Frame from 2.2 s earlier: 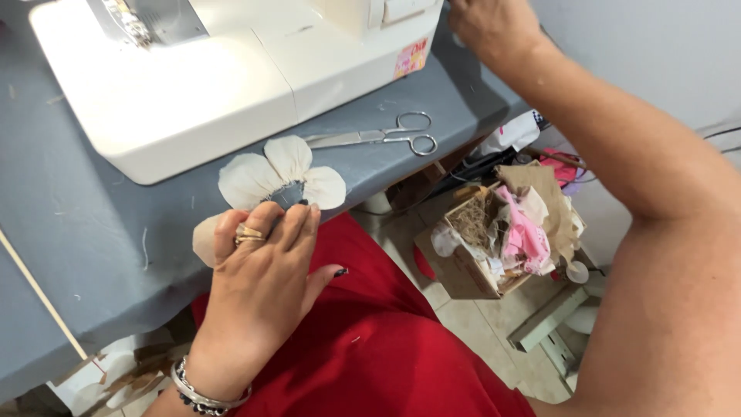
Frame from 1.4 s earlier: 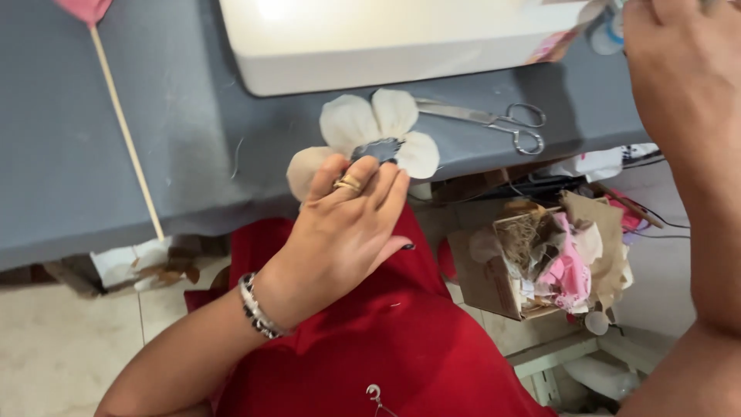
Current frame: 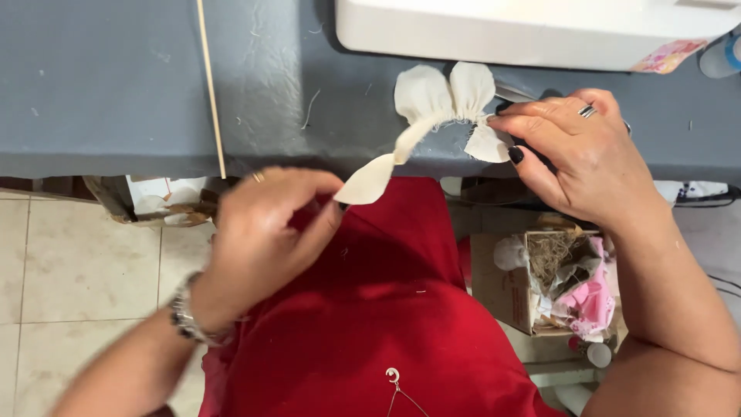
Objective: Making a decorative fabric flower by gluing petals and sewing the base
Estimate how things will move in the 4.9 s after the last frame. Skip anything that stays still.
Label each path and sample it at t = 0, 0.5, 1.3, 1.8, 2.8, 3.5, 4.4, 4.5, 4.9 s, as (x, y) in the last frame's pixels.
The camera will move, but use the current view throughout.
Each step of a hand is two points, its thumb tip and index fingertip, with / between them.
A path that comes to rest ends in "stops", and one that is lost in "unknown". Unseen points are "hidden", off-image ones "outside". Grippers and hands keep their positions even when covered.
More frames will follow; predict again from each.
gathered cream fabric petal strip: (421, 110) (379, 96) (385, 103) stops
pink fabric flower on a wooden stick: (206, 58) (206, 58) outside (318, 187) (393, 272) (404, 277) (396, 274) (392, 269) (392, 266)
left hand: (334, 196)/(343, 188) (287, 66)/(264, 80) outside (322, 236)/(305, 236) (372, 264)/(372, 256) (375, 276)/(388, 254) (382, 261)/(390, 249) (379, 258)/(384, 246) (375, 253)/(376, 246)
right hand: (527, 143)/(497, 128) (530, 122)/(523, 113) (426, 158)/(452, 155) (318, 254)/(326, 240) (368, 249)/(358, 224) (407, 255)/(405, 250) (419, 233)/(424, 232) (420, 240)/(421, 236) (409, 262)/(401, 247)

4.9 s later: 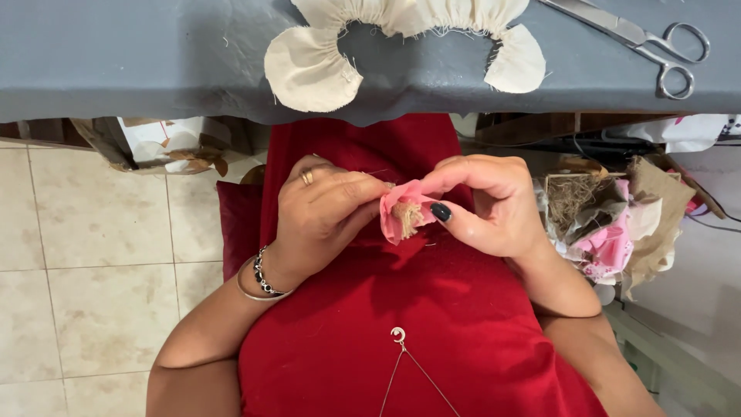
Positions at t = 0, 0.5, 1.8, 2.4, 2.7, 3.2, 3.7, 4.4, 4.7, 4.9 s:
gathered cream fabric petal strip: (403, 16) (403, 16) (403, 16) (403, 16) (403, 16) (379, 21) (357, 22) (375, 16) (374, 17) (369, 20)
pink fabric flower on a wooden stick: (405, 212) (402, 205) (387, 177) (378, 193) (472, 96) (281, 78) (282, 87) (281, 85) (290, 89) (288, 91)
left hand: (387, 198)/(389, 190) (385, 200)/(384, 191) (391, 189)/(377, 173) (370, 211)/(370, 197) (308, 134)/(317, 132) (248, 115)/(249, 114) (219, 110)/(237, 102) (274, 122)/(282, 102) (288, 121)/(283, 94) (288, 124)/(278, 94)
right hand: (427, 209)/(417, 191) (436, 192)/(436, 196) (388, 200)/(398, 164) (389, 201)/(394, 200) (427, 154)/(425, 148) (342, 147)/(331, 125) (344, 142)/(334, 128) (334, 144)/(325, 131) (333, 148)/(322, 135) (335, 150)/(323, 138)

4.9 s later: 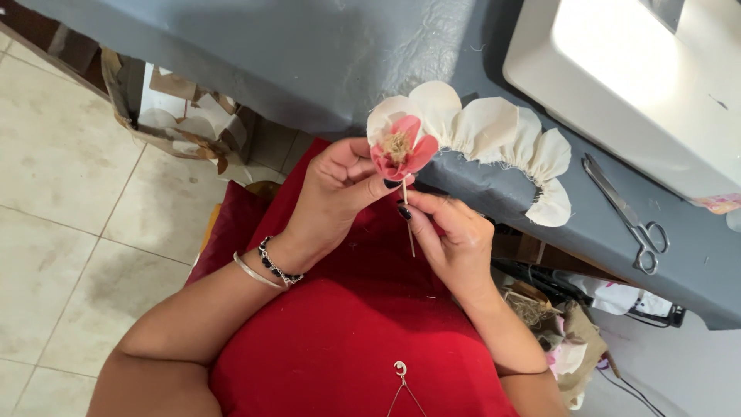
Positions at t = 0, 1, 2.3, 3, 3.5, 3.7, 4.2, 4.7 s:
gathered cream fabric petal strip: (477, 130) (478, 132) (456, 199) (413, 199) (448, 204) (449, 200) (436, 211) (436, 213)
pink fabric flower on a wooden stick: (402, 151) (402, 158) (387, 153) (431, 165) (459, 150) (442, 155) (396, 150) (406, 173)
left hand: (400, 177)/(393, 149) (395, 176)/(397, 169) (379, 165)/(375, 149) (401, 176)/(406, 153) (438, 167)/(431, 134) (426, 172)/(414, 139) (398, 178)/(387, 146) (409, 196)/(400, 164)
right hand: (409, 209)/(407, 196) (507, 173)/(512, 129) (417, 164)/(401, 105) (501, 164)/(498, 102) (464, 163)/(461, 148) (456, 162)/(460, 150) (452, 184)/(449, 166) (448, 176)/(445, 165)

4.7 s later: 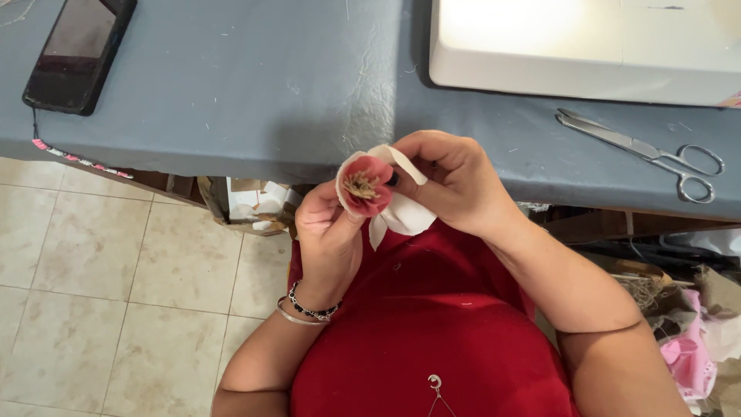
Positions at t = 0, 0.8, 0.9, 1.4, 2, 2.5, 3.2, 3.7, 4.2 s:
gathered cream fabric petal strip: (401, 208) (406, 222) (407, 223) (393, 219) (388, 220) (380, 218) (376, 221) (389, 230) (392, 241)
pink fabric flower on a wooden stick: (365, 185) (376, 198) (378, 198) (383, 189) (380, 186) (393, 197) (397, 204) (371, 197) (381, 222)
left hand: (371, 202)/(360, 180) (377, 209)/(367, 182) (375, 210)/(369, 189) (371, 206)/(364, 189) (370, 207)/(358, 199) (372, 223)/(364, 208) (374, 223)/(375, 213) (365, 221)/(361, 204) (377, 228)/(370, 216)
right hand: (386, 176)/(382, 169) (400, 171)/(382, 188) (400, 173)/(377, 186) (388, 197)/(382, 167) (390, 213)/(379, 155) (400, 220)/(382, 163) (403, 223)/(395, 173) (408, 211)/(404, 200) (402, 196)/(400, 196)

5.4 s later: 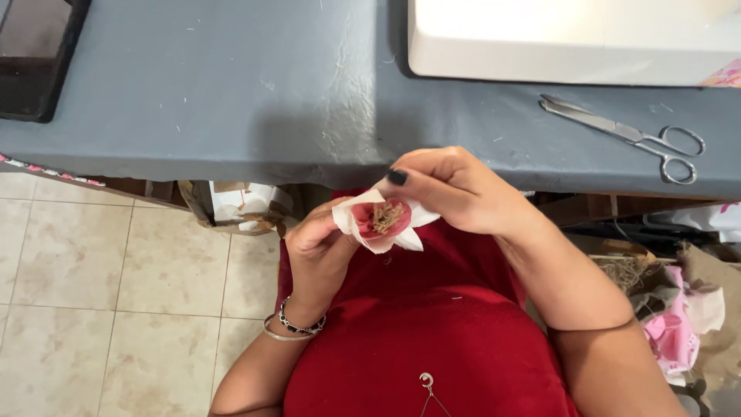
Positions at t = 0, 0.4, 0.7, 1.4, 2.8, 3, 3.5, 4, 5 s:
gathered cream fabric petal strip: (399, 232) (385, 218) (381, 235) (387, 225) (386, 223) (386, 227) (380, 227) (391, 229) (406, 225)
pink fabric flower on a wooden stick: (381, 218) (372, 200) (379, 212) (388, 204) (352, 205) (351, 204) (357, 201) (362, 211) (378, 216)
left hand: (371, 229)/(361, 218) (362, 218)/(351, 212) (369, 221)/(351, 200) (365, 230)/(368, 197) (360, 219)/(360, 211) (357, 218)/(357, 208) (362, 220)/(352, 206) (361, 223)/(352, 206) (374, 227)/(364, 208)
right hand: (397, 179)/(388, 212) (374, 250)/(371, 183) (366, 235)/(371, 196) (384, 215)/(371, 182) (397, 222)/(390, 213) (392, 215)/(381, 207) (382, 230)/(378, 216) (385, 211)/(385, 205) (390, 182)/(382, 207)

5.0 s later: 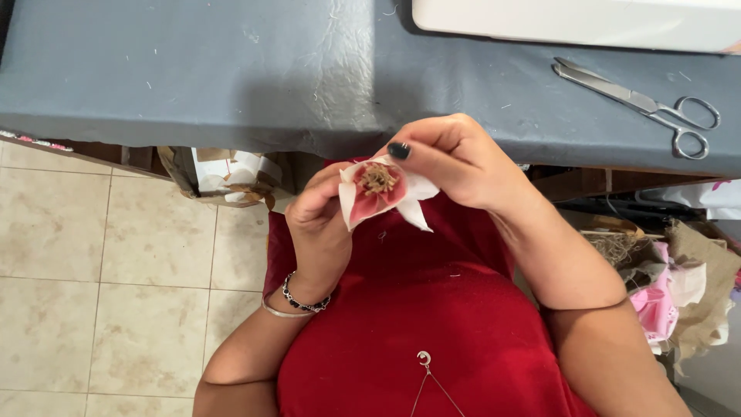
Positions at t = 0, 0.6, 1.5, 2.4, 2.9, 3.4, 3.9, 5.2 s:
gathered cream fabric petal strip: (405, 197) (405, 192) (392, 186) (391, 194) (393, 198) (395, 201) (391, 196) (408, 208)
pink fabric flower on a wooden stick: (375, 186) (377, 181) (372, 170) (381, 179) (379, 175) (395, 181) (374, 172) (409, 188)
left hand: (371, 199)/(360, 179) (365, 194)/(344, 171) (366, 196)/(347, 192) (376, 198)/(356, 196) (377, 200)/(355, 196) (389, 208)/(371, 195) (368, 202)/(348, 193) (388, 211)/(374, 204)
right hand: (390, 149)/(380, 177) (424, 132)/(372, 174) (400, 190)/(395, 164) (401, 173)/(393, 175) (378, 229)/(387, 144) (398, 201)/(390, 163) (408, 192)/(401, 164) (392, 214)/(398, 162)

